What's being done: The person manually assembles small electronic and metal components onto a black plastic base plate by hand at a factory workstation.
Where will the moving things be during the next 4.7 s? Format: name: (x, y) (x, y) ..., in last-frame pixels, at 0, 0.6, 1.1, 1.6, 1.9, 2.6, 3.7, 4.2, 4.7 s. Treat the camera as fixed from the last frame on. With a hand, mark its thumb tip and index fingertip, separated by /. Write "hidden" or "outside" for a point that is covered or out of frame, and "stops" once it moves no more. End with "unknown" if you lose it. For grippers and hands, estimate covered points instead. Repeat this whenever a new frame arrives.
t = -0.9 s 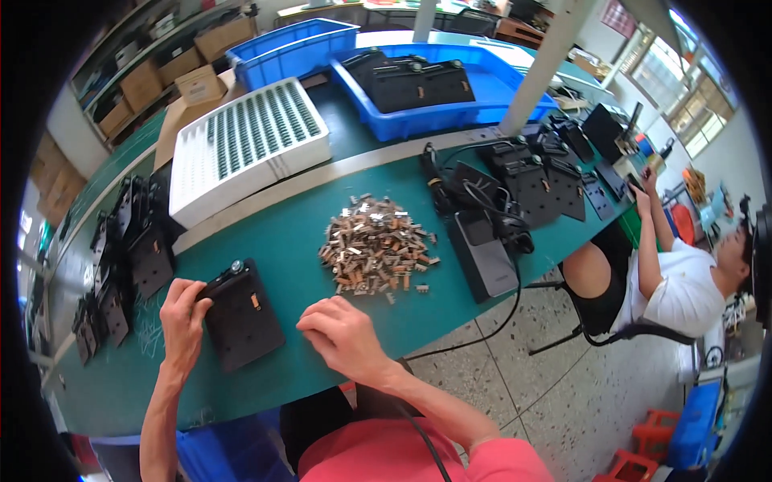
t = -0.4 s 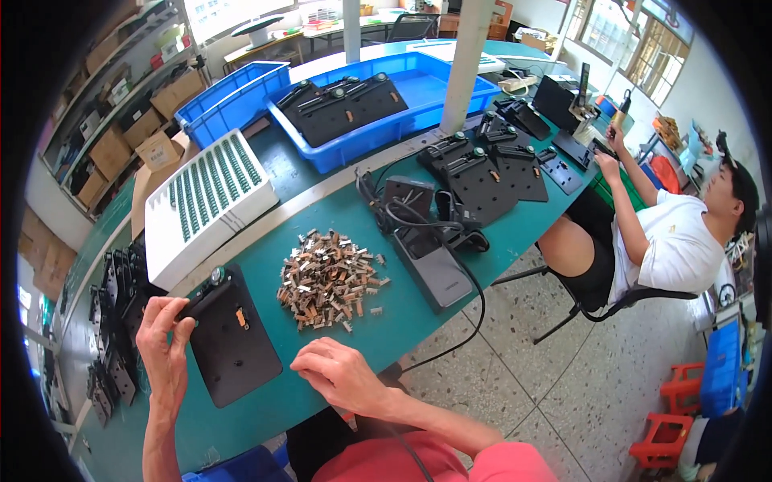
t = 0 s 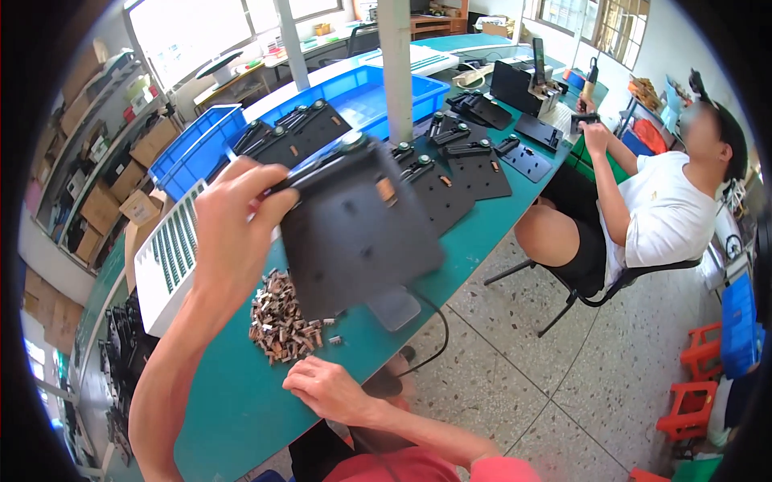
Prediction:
black base plate with bubble level and copper clip: (356, 229) (467, 182) (468, 175) (479, 195) (483, 198) (471, 194) stops
left hand: (279, 199)/(276, 179) (428, 163)/(416, 155) (434, 157)/(424, 152) (450, 176)/(438, 175) (450, 186)/(443, 177) (169, 373)/(155, 348) unknown
right hand: (291, 394)/(288, 389) (290, 397)/(286, 394) (285, 399)/(283, 397) (285, 399)/(284, 399) (286, 398)/(285, 397) (310, 383)/(300, 378) (317, 361)/(311, 355) (321, 354)/(317, 346) (320, 355)/(314, 348)

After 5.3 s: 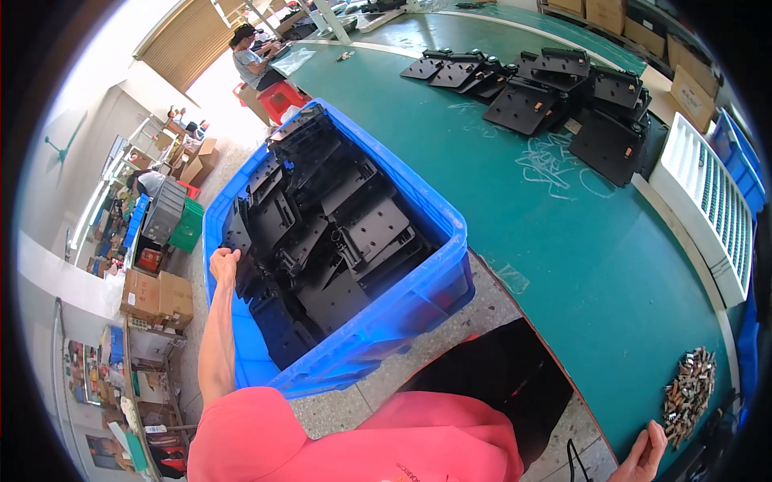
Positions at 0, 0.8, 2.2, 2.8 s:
black base plate with empty round socket: (235, 236) (218, 231) (637, 322) (632, 316)
left hand: (236, 251)/(232, 252) (217, 245)/(212, 243) (622, 297)/(669, 294) (636, 262)/(658, 252)
right hand: (648, 433)/(654, 423) (638, 434)/(644, 427) (630, 369)/(657, 347) (630, 374)/(647, 360)

